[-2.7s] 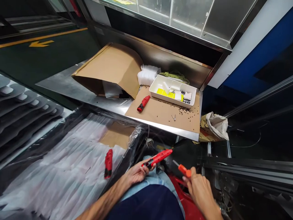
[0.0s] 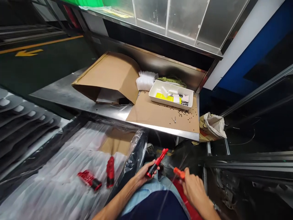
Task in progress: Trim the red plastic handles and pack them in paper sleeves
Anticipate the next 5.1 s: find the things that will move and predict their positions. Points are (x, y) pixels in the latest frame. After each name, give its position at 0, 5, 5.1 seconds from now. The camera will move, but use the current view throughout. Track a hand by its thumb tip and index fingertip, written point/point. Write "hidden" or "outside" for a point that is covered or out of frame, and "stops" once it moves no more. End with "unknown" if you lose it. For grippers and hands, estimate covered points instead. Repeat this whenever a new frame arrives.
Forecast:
red and black plastic handle: (157, 163) (154, 159) (152, 159)
orange-handled trimming tool: (179, 173) (183, 145) (183, 145)
left hand: (157, 160)/(158, 165) (152, 163)/(160, 151) (149, 163)/(159, 152)

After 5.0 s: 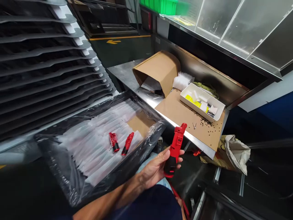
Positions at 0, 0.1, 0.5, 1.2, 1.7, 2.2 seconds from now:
red and black plastic handle: (175, 150) (174, 149) (176, 151) (178, 148) (170, 145) (165, 140)
left hand: (171, 152)/(179, 146) (169, 151)/(178, 147) (171, 149)/(181, 155) (174, 146)/(184, 153) (169, 143)/(175, 146) (164, 141)/(169, 140)

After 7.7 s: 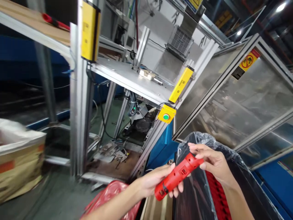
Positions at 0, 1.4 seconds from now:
right hand: (199, 165)/(196, 159) outside

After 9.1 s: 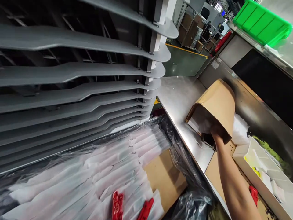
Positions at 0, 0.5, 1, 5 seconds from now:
red and black plastic handle: (146, 210) (146, 210) (146, 210) (202, 202)
white paper sleeve: hidden hidden (199, 129) (194, 177)

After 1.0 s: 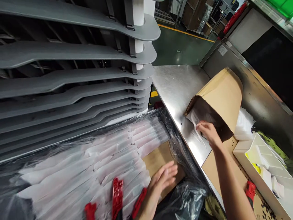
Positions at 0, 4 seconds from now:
red and black plastic handle: (139, 204) (195, 197)
white paper sleeve: (198, 124) (188, 172)
left hand: (168, 170)/(174, 166) (190, 182)/(193, 190)
right hand: (196, 126)/(195, 130) (217, 204)/(206, 193)

